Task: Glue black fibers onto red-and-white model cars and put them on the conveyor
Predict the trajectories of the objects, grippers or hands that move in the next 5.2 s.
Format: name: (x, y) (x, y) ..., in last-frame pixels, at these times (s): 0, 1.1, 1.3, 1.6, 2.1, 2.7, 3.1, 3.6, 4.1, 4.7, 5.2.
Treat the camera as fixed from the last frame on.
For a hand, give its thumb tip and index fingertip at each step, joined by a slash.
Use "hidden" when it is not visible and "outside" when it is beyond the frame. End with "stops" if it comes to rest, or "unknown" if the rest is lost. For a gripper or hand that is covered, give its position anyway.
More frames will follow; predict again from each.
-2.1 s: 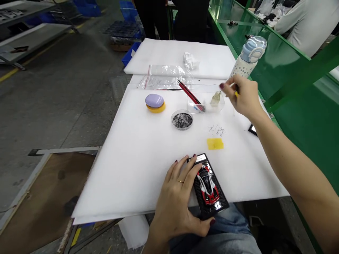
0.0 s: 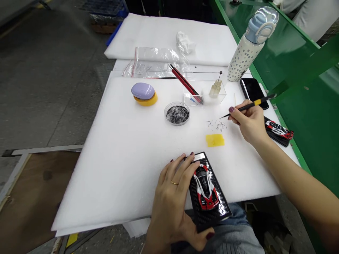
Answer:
red-and-white model car on black base: (206, 189) (209, 186) (211, 187) (212, 189) (211, 189) (212, 189) (212, 188) (211, 188) (212, 189) (211, 189) (231, 177)
black tweezers with yellow band: (251, 105) (257, 176) (248, 178) (248, 181) (246, 180) (245, 180) (246, 181) (247, 182) (247, 183) (246, 182) (286, 202)
left hand: (217, 232)/(199, 163) (218, 232)/(200, 161) (207, 199)/(200, 162) (206, 199)/(200, 163) (216, 223)/(201, 163) (217, 229)/(201, 164) (218, 226)/(201, 164) (218, 226)/(201, 164) (219, 224)/(202, 163) (218, 228)/(201, 163) (266, 202)/(222, 165)
right hand: (225, 109)/(236, 114) (233, 169)/(244, 177) (228, 175)/(238, 183) (226, 176)/(237, 185) (226, 175)/(236, 185) (225, 175)/(236, 185) (226, 176)/(237, 186) (225, 177)/(235, 185) (224, 178)/(235, 186) (227, 177)/(236, 184) (249, 186)/(253, 182)

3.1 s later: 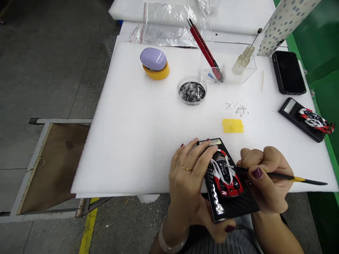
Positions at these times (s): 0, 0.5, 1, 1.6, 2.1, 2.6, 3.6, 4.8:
red-and-white model car on black base: (226, 177) (226, 177) (226, 177) (226, 177) (246, 168) (249, 161) outside hidden
red-and-white model car on black base: (307, 119) (307, 119) (307, 119) (307, 119) (307, 119) (307, 119) (326, 125) (221, 166)
black tweezers with yellow band: (281, 176) (281, 178) (282, 180) (282, 178) (326, 207) (306, 187) outside (315, 169)
ball-topped glue needle: (255, 38) (255, 38) (255, 38) (255, 38) (255, 38) (255, 38) (255, 38) (250, 164)
left hand: (242, 223)/(218, 150) (242, 222)/(218, 150) (243, 221)/(219, 150) (242, 225)/(218, 150) (291, 201)/(242, 154) (286, 188)/(247, 151) (210, 165)/(205, 149) (221, 188)/(215, 145)
right hand: (252, 167)/(263, 180) (250, 168)/(262, 179) (248, 169)/(261, 180) (256, 168)/(264, 178) (274, 181)/(279, 177) (268, 169)/(273, 169) (332, 139)/outside (287, 125)/(299, 149)

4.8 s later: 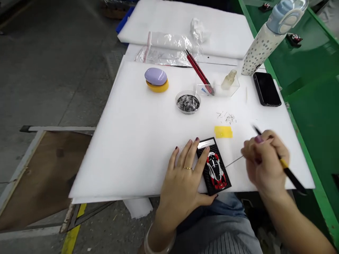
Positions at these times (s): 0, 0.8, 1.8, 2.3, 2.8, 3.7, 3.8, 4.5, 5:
black tweezers with yellow band: (281, 161) (265, 167) (285, 101) (241, 95) (260, 121) (264, 132) (261, 140) (250, 147) (248, 147)
ball-topped glue needle: (236, 160) (232, 163) (237, 65) stops
left hand: (215, 188)/(208, 147) (214, 188)/(208, 148) (216, 188)/(209, 150) (218, 189)/(210, 150) (216, 187)/(210, 150) (224, 204)/(207, 149) (225, 201)/(208, 148) (220, 187)/(207, 149) (206, 168)/(207, 148)
right hand: (259, 128)/(271, 147) (244, 146)/(254, 163) (255, 90)/(252, 81) (223, 105)/(230, 103) (239, 123)/(241, 126) (252, 133)/(253, 135) (252, 139)/(255, 142) (238, 148)/(243, 152) (236, 148)/(241, 151)

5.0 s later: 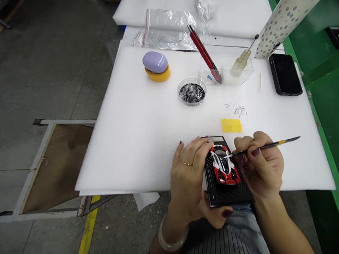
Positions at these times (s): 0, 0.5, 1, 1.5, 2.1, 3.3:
red-and-white model car on black base: (225, 169) (225, 168) (225, 169) (225, 169) (225, 169) (256, 166)
black tweezers with yellow band: (265, 147) (265, 148) (266, 147) (266, 147) (268, 148) (307, 189)
left hand: (212, 168)/(214, 145) (236, 211)/(215, 146) (216, 175)/(214, 146) (216, 172)/(213, 146) (234, 207)/(215, 146) (273, 181)/(250, 158)
right hand: (250, 147)/(254, 151) (250, 148)/(255, 152) (249, 149)/(253, 153) (250, 149)/(255, 153) (252, 149)/(256, 153) (275, 178)/(293, 183)

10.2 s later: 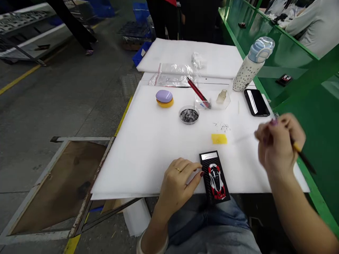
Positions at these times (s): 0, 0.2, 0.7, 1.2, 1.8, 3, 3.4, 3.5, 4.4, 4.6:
black tweezers with yellow band: (295, 146) (264, 174) (260, 175) (274, 103) (272, 109) (246, 107) (246, 108) (257, 110) (251, 138) (249, 140)
ball-topped glue needle: (247, 136) (230, 173) (230, 173) (242, 94) (226, 83) stops
left hand: (199, 170)/(202, 168) (199, 169)/(201, 168) (199, 169)/(201, 169) (215, 214)/(216, 162) (212, 208)/(217, 161) (214, 207)/(217, 160) (214, 205)/(217, 160) (219, 210)/(218, 160) (224, 195)/(211, 147) (225, 211)/(214, 155)
right hand: (263, 117)/(270, 131) (243, 155)/(252, 169) (240, 157)/(248, 170) (262, 85)/(260, 97) (257, 92)/(247, 96) (229, 115)/(234, 114) (229, 114)/(236, 116) (232, 114)/(242, 120) (227, 137)/(235, 143) (224, 139)/(231, 144)

